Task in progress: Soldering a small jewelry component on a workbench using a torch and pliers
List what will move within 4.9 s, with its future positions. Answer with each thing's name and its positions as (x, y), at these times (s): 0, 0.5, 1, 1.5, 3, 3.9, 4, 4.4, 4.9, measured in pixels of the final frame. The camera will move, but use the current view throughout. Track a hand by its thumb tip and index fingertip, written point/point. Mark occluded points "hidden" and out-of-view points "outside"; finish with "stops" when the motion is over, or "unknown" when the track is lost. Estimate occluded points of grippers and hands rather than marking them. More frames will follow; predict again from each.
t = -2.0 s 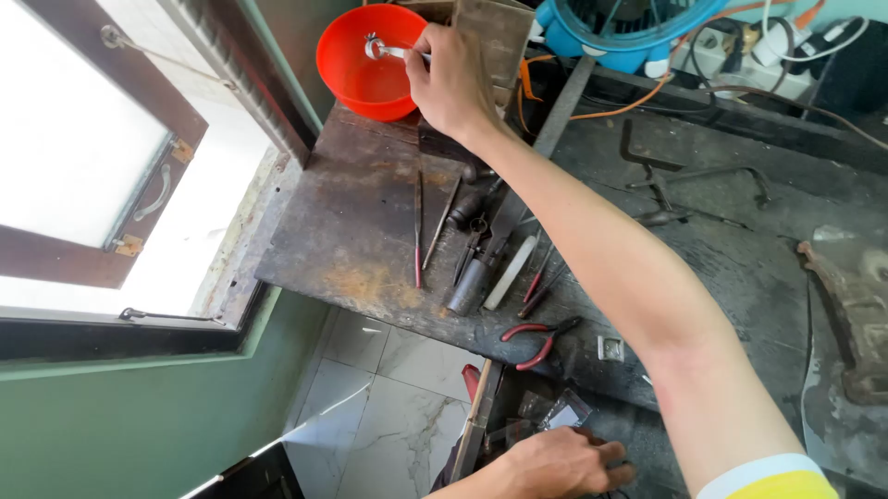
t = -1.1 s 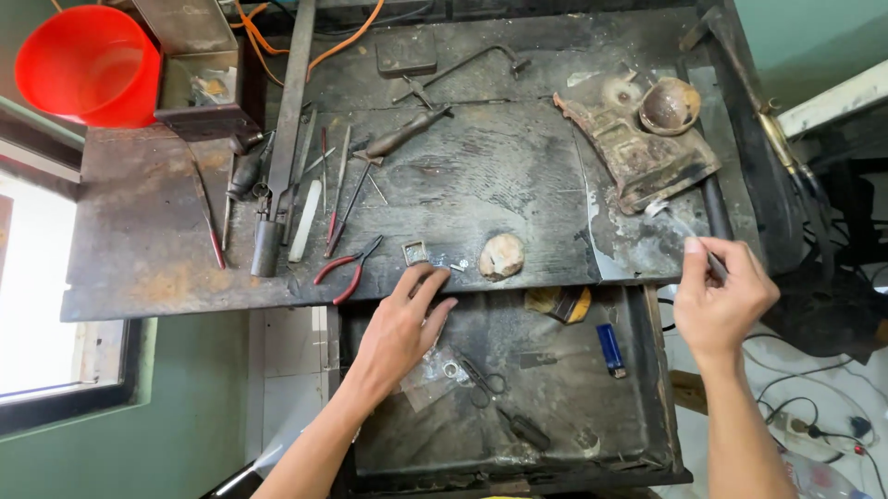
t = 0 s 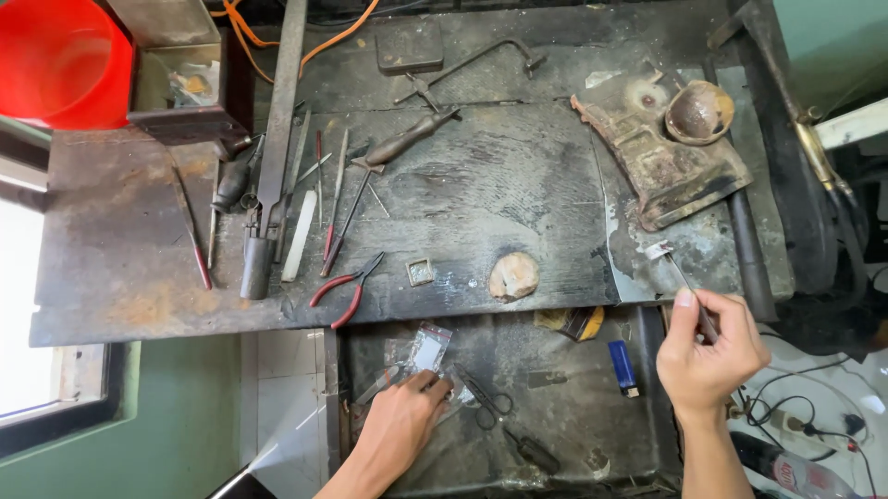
silver ring: (658, 249) (651, 247) (573, 250) (459, 287) (422, 299) stops
metal tweezers: (687, 287) (680, 283) (611, 276) (493, 313) (580, 238) stops
red-handled pliers: (348, 287) (348, 287) (321, 303) (340, 291) stops
yellow-handled brush: (572, 322) (572, 322) (572, 322) (572, 322) (581, 357) (563, 269) (520, 222) (474, 261) (452, 273)
small square metal box: (420, 272) (420, 272) (382, 254) stops
left hand: (445, 403)/(445, 390) (429, 298)/(408, 240) (409, 290)/(398, 256) (464, 299)/(452, 281) (429, 309)/(425, 306) (438, 331)/(451, 320) (420, 325)/(432, 310) (389, 301)/(397, 299) (431, 313)/(403, 282)
right hand: (692, 291)/(694, 298) (684, 287)/(682, 293) (614, 279)/(613, 287) (511, 314)/(513, 315) (589, 376)/(598, 332) (584, 285)/(578, 263) (548, 234)/(531, 210) (508, 262)/(487, 264) (491, 268)/(456, 275)

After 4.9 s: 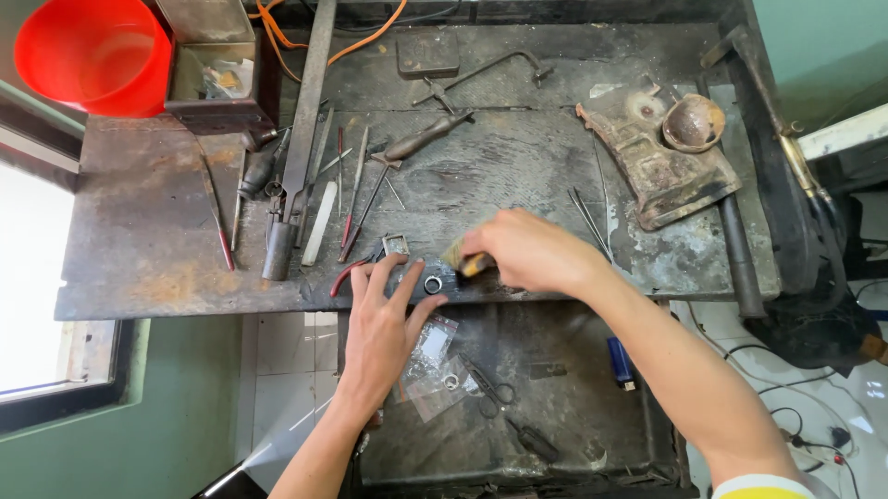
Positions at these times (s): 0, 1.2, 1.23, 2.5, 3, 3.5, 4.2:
silver ring: (433, 284) (425, 318) (425, 317) hidden (465, 362) (448, 358) (457, 363)
yellow-handled brush: (465, 261) (469, 265) (473, 269) (504, 380) (578, 303) (515, 278) (520, 272)
left hand: (445, 295)/(420, 265) (425, 323)/(406, 293) (425, 323)/(406, 293) (461, 348)/(487, 369) (468, 373)/(474, 377) (454, 363)/(444, 369) (464, 374)/(453, 376)
right hand: (502, 255)/(469, 262) (511, 299)/(449, 248) (513, 304)/(452, 256) (502, 383)/(512, 369) (580, 319)/(594, 297) (547, 275)/(522, 279) (546, 293)/(512, 288)

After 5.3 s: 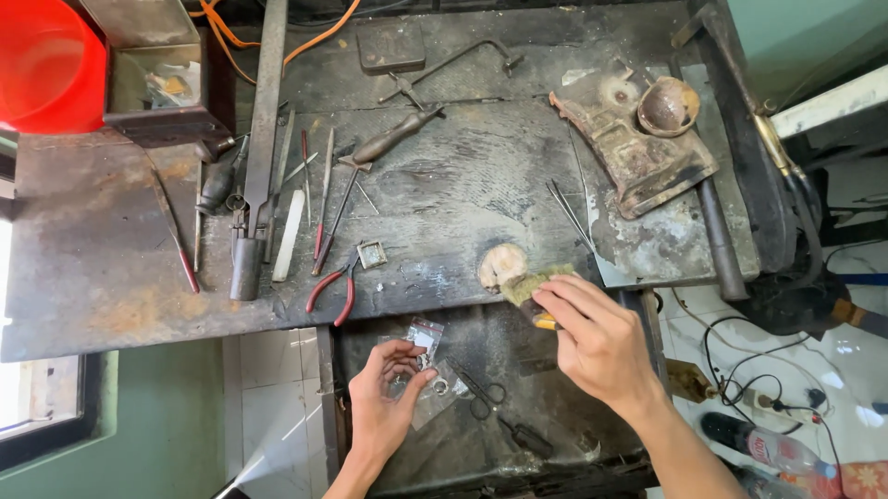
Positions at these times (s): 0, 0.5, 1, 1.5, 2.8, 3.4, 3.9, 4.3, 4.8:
yellow-handled brush: (538, 295) (498, 233) (454, 236) (437, 200) (546, 307) (459, 307) (427, 263) (424, 257) (477, 337)
left hand: (434, 371)/(413, 349) (421, 364)/(402, 347) (423, 367)/(401, 352) (423, 368)/(410, 373) (428, 370)/(409, 349) (429, 369)/(410, 348) (427, 368)/(406, 349) (428, 369)/(408, 350) (435, 357)/(438, 340)
right hand: (573, 314)/(536, 294) (527, 251)/(524, 246) (483, 266)/(440, 210) (487, 224)/(450, 198) (583, 326)/(554, 304) (499, 320)/(464, 306) (479, 283)/(460, 279) (463, 254)/(430, 257) (513, 341)/(478, 330)

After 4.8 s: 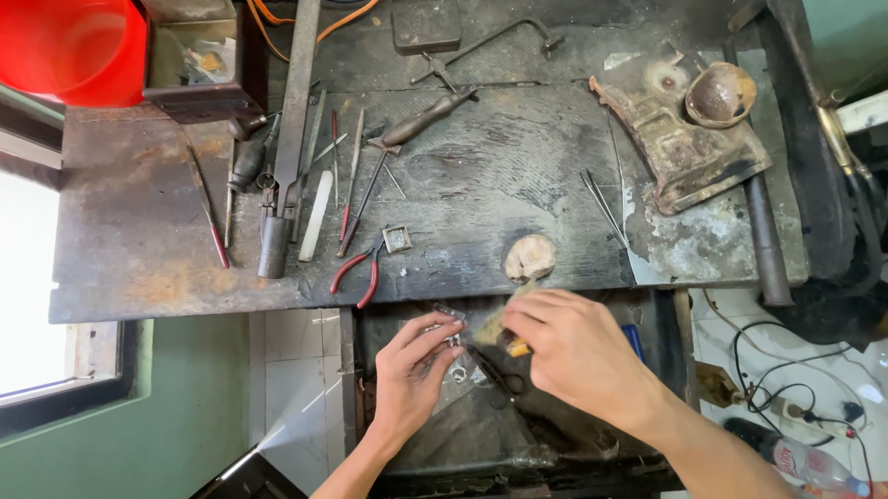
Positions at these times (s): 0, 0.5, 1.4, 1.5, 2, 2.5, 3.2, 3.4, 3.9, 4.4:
silver ring: (454, 340) (473, 335) (509, 327) (504, 327) (412, 351) (431, 314) (547, 297) (555, 304) (565, 313) (561, 313)
yellow-handled brush: (508, 330) (585, 326) (596, 374) (598, 363) (597, 351) stops
tiny clear gemstone: (402, 272) (402, 272) (402, 272) (402, 272) hidden hidden (582, 282) (571, 311) (569, 315) (564, 317)
left hand: (459, 345)/(463, 329) (481, 316)/(486, 335) (515, 339)/(509, 339) (507, 341)/(491, 342) (428, 363)/(406, 351) (454, 339)/(419, 291) (558, 314)/(539, 278) (562, 315)/(542, 274) stops
right hand: (541, 336)/(505, 322) (568, 330)/(587, 331) (589, 376)/(610, 358) (607, 371)/(641, 331) (411, 285)/(404, 272) (460, 263)/(459, 260) (585, 283)/(585, 274) (573, 317)/(576, 303) (570, 324)/(582, 299) (566, 321)/(575, 302)

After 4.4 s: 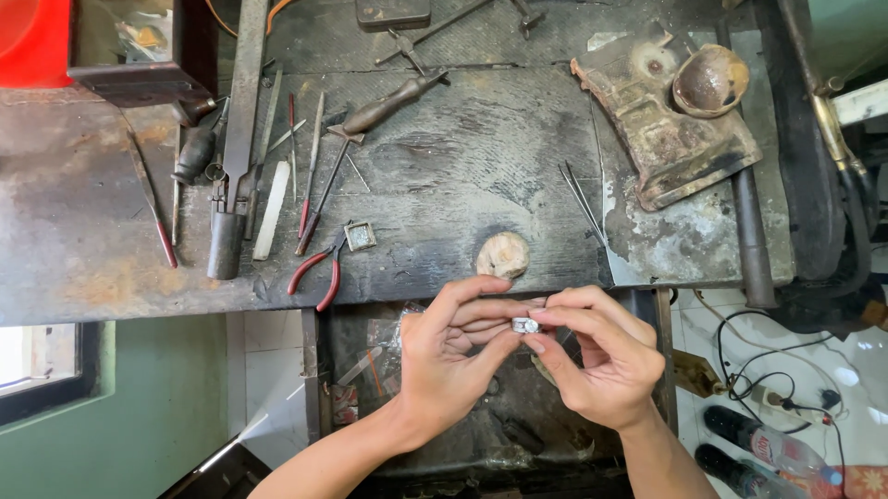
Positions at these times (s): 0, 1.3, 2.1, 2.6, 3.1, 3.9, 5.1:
silver ring: (524, 326) (490, 227) (462, 224) (455, 288) (447, 282) stops
tiny clear gemstone: (531, 326) hidden hidden (449, 242) stops
left hand: (527, 332)/(506, 289) (505, 264)/(471, 188) (472, 252)/(453, 194) (459, 304)/(459, 274) outside/(587, 476) (490, 460)/(484, 340) (516, 432)/(549, 408)
right hand: (530, 334)/(540, 314) (582, 339)/(593, 324) (574, 351)/(585, 331) (551, 371)/(556, 353) (509, 379)/(433, 397) (536, 389)/(541, 320) (621, 355)/(515, 357)

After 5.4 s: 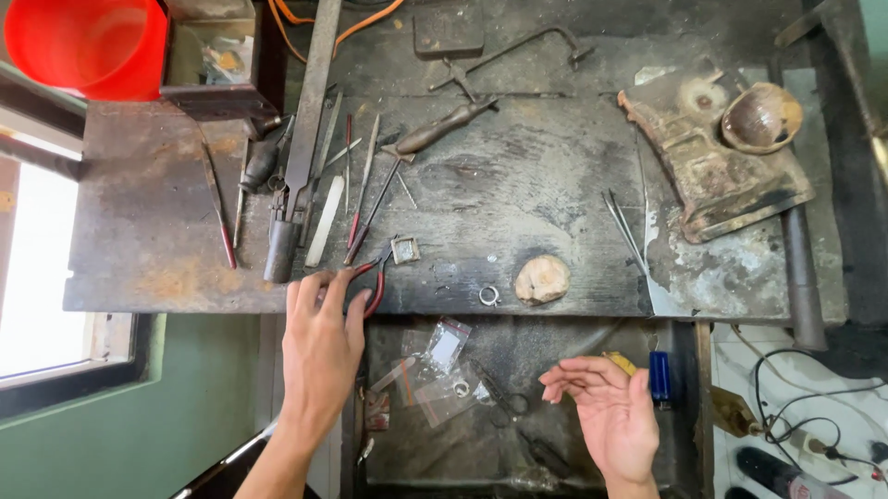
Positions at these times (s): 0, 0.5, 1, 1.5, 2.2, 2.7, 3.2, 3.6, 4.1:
silver ring: (488, 295) (488, 295) (496, 301) (573, 275) (545, 353) (538, 355) (529, 339) (540, 338) (552, 343)
red-handled pliers: (366, 279) (388, 325) (609, 368) (600, 341) (582, 373) (575, 378) (567, 377) (588, 329) (602, 328)
left hand: (360, 296)/(350, 276) (371, 344)/(369, 326) (499, 315)/(507, 282) (584, 296)/(586, 274) (549, 354)/(539, 337) (547, 362)/(545, 346) (538, 347)/(530, 343) (539, 347)/(532, 309) (497, 322)/(471, 332)
right hand: (640, 376)/(563, 371) (535, 394)/(509, 374) (590, 375)/(581, 369) (589, 353)/(571, 366) (566, 383)/(552, 364) (578, 397)/(570, 335) (543, 383)/(569, 331) (544, 347)/(544, 317) (535, 352)/(554, 360)

